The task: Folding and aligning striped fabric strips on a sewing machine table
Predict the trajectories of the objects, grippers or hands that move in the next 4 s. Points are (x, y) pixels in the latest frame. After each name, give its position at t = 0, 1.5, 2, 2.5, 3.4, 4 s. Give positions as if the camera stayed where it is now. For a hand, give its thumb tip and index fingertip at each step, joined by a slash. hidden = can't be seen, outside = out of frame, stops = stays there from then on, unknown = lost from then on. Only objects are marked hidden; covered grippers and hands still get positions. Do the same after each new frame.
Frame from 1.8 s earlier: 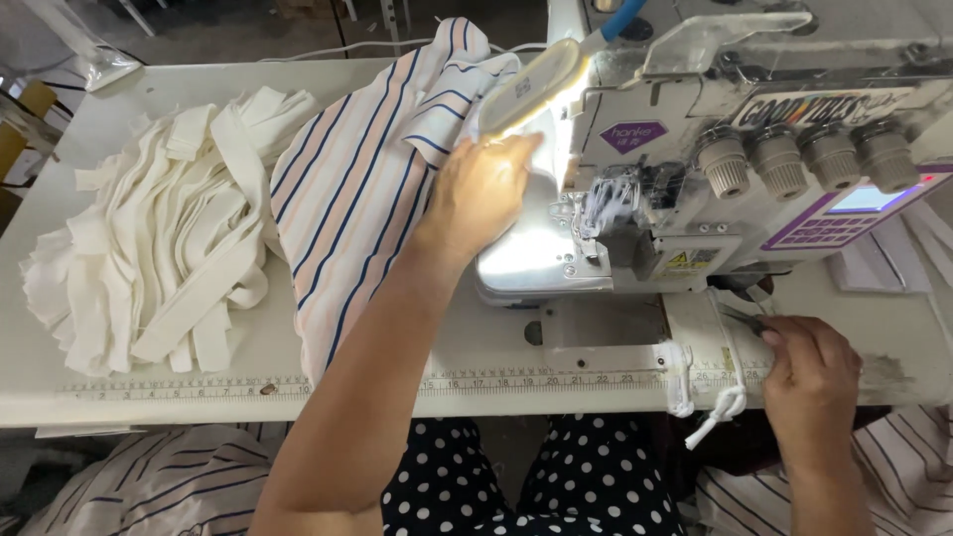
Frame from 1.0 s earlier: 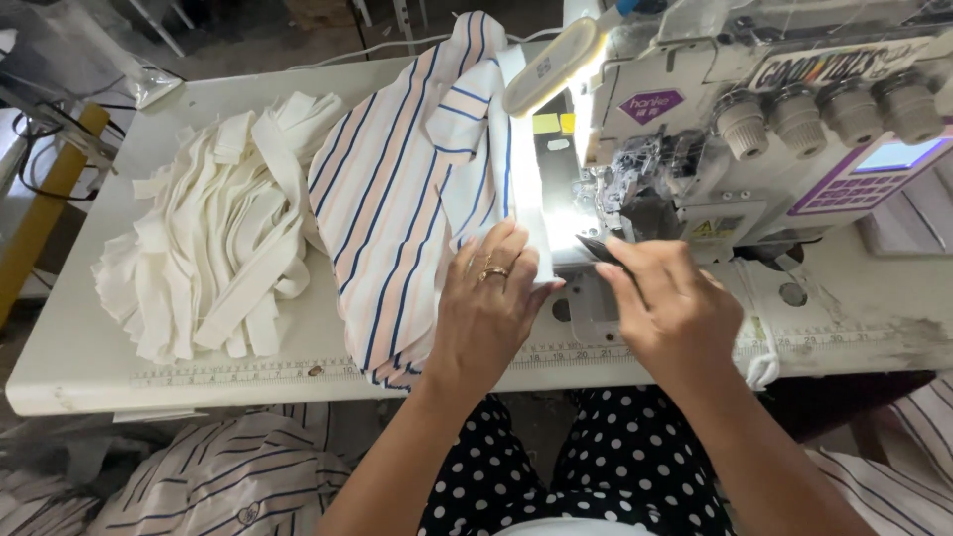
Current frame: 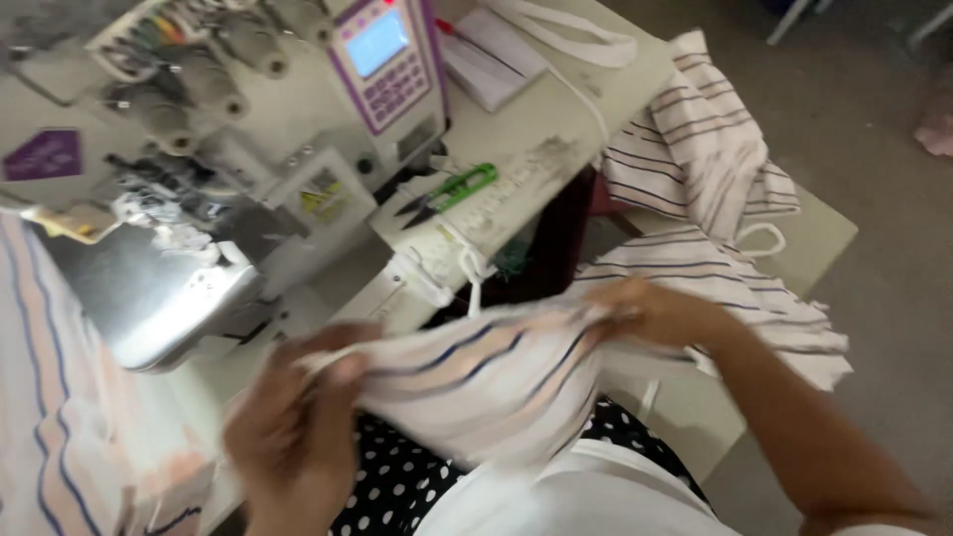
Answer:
striped fabric panel: (52, 402) (105, 283) (117, 282) (7, 348) (284, 401) (290, 361)
left hand: (353, 353)/(367, 334) outside outside outside (22, 457)/outside (146, 316)/(118, 284)

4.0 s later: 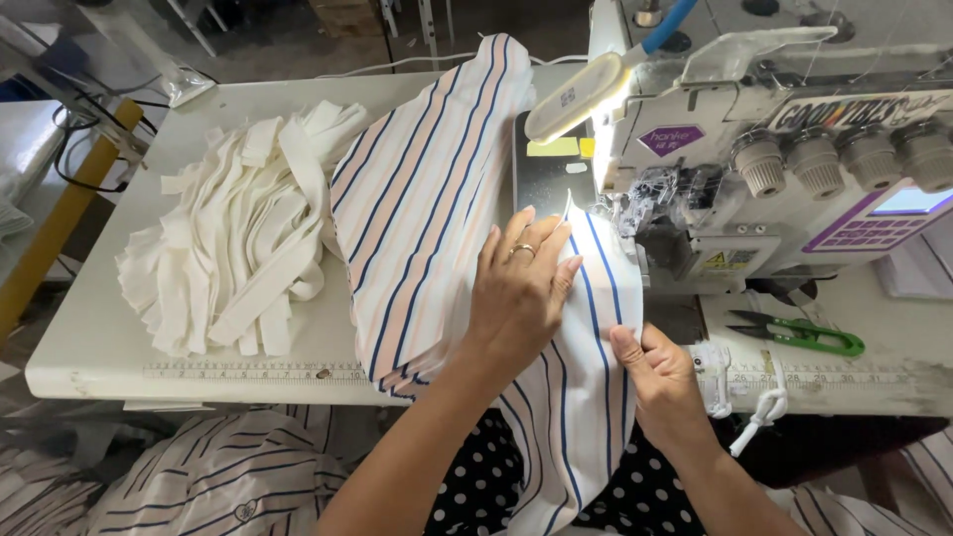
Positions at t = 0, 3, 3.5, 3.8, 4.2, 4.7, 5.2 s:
striped fabric panel: (581, 357) (558, 318) (565, 320) (560, 324) (569, 322) (592, 331) (588, 329)
right hand: (616, 333)/(595, 324) (610, 334)/(606, 349) (614, 341)/(607, 346) (612, 344)/(606, 352) (624, 346)/(612, 344) (636, 349)/(644, 372) (631, 346)/(625, 356)

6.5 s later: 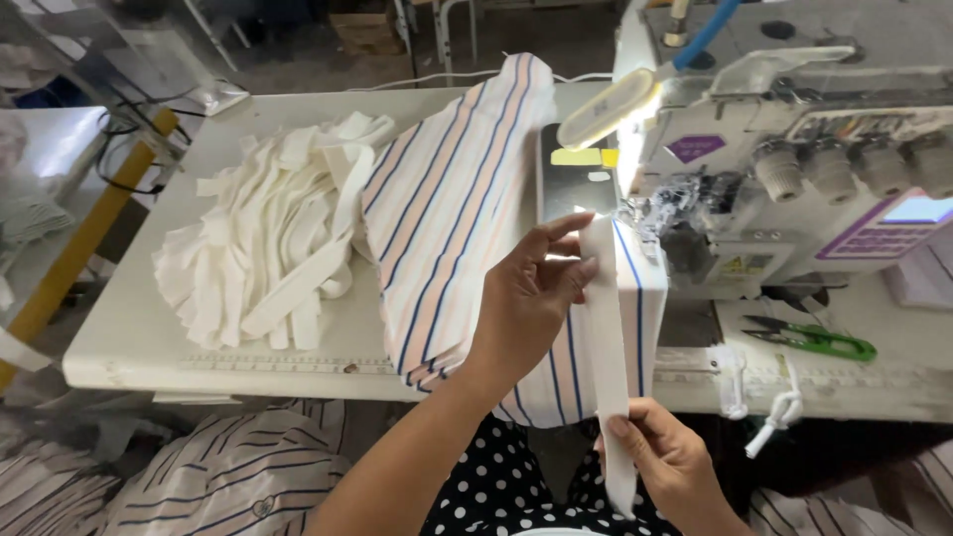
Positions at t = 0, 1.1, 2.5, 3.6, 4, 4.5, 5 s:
striped fabric panel: (573, 350) (590, 383) (591, 363) (599, 340) (597, 345) (579, 318) (602, 316)
white ribbed fabric strip: (608, 350) (637, 339) (636, 341) (639, 331) (636, 329) (627, 345) (570, 373)
left hand: (593, 272)/(589, 221) (638, 281)/(628, 279) (638, 309)/(649, 287) (647, 284)/(644, 265) (646, 272)/(641, 252) (629, 399)/(599, 341) (465, 476)/(473, 459)
right hand: (617, 417)/(601, 426) (642, 359)/(648, 371) (641, 342)/(659, 287) (653, 335)/(660, 295) (654, 323)/(658, 284) (634, 453)/(622, 435) (618, 443)/(594, 417)

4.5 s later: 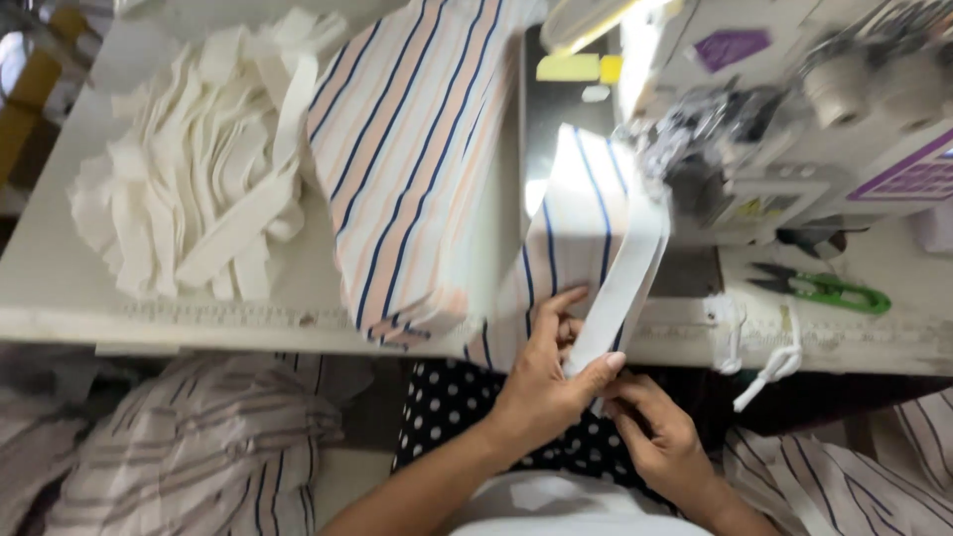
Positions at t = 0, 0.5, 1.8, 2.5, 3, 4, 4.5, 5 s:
striped fabric panel: (566, 261) (586, 261) (445, 381) (479, 356) (556, 313) (557, 285) stops
white ribbed fabric strip: (618, 298) (550, 331) (460, 407) (483, 394) (610, 348) (616, 322) stops
left hand: (616, 360)/(586, 291) (431, 439)/(439, 422) (345, 493)/(364, 474) outside (563, 493)/(561, 489) (567, 456)/(558, 454) (568, 479)/(564, 471) (571, 501)/(569, 494)
right hand: (616, 406)/(605, 388) (600, 391)/(577, 366) (370, 498)/(366, 484) (425, 533)/(433, 494) (627, 274)/(633, 272) (647, 272)/(644, 288) (610, 381)/(612, 378) (608, 401)/(613, 402)

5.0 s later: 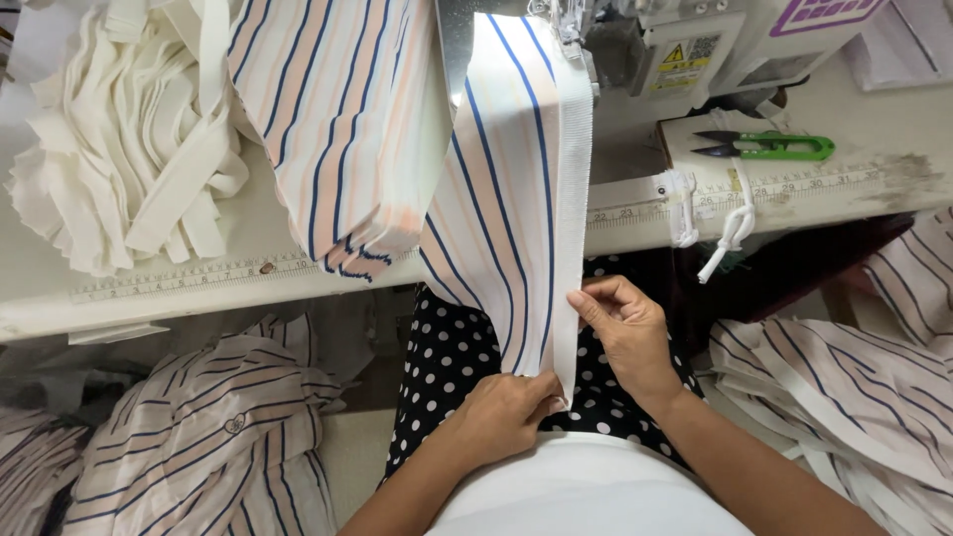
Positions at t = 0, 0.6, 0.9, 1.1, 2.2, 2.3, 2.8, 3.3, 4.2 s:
striped fabric panel: (506, 201) (510, 203) (509, 222) (516, 224) (512, 185) (511, 170) (493, 113) (482, 74) (494, 135)
white ribbed fabric strip: (570, 223) (574, 233) (573, 243) (574, 237) (583, 201) (582, 185) (570, 139) (563, 98) (579, 161)
left hand: (555, 403)/(552, 398) (554, 431)/(557, 433) (548, 435)/(549, 441) (484, 304)/(487, 306) (432, 197)/(441, 206) (428, 182)/(436, 191) (414, 96)/(421, 104) (414, 27)/(415, 30) (586, 353)/(591, 328)
right hand: (572, 297)/(578, 298) (589, 314)/(577, 297) (582, 316)/(575, 300) (587, 334)/(575, 325) (620, 318)/(588, 316) (609, 301)/(588, 297) (590, 214)/(577, 214) (576, 128)/(569, 130) (611, 141)/(615, 109)

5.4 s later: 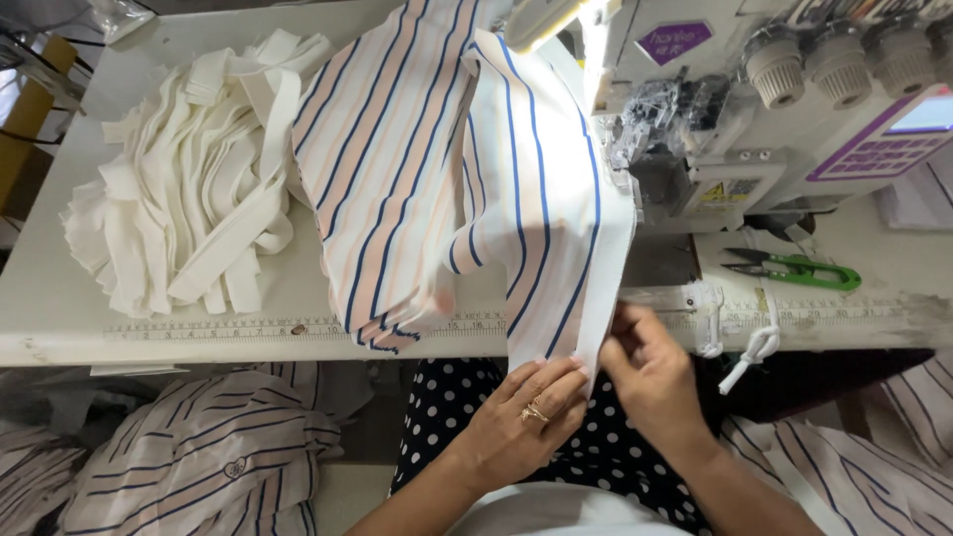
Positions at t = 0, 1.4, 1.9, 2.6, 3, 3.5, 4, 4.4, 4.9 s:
striped fabric panel: (539, 208) (532, 228) (538, 228) (536, 202) (536, 205) (540, 206) (535, 183) (532, 174) (535, 153)
white ribbed fabric strip: (612, 238) (614, 246) (612, 245) (606, 223) (609, 226) (612, 229) (613, 204) (608, 194) (605, 181)
left hand: (578, 406)/(587, 398) (600, 465)/(603, 454) (592, 459)/(592, 445) (583, 411)/(586, 401) (592, 421)/(588, 410) (597, 428)/(596, 414) (601, 377)/(600, 364) (606, 336)/(614, 325) (614, 304)/(626, 286)
right hand: (600, 342)/(598, 311) (610, 239)/(606, 269) (611, 265)/(604, 274) (610, 251)/(603, 267) (603, 302)/(602, 315) (607, 310)/(607, 327) (612, 270)/(612, 287) (613, 282)/(612, 281) (623, 267)/(621, 274)

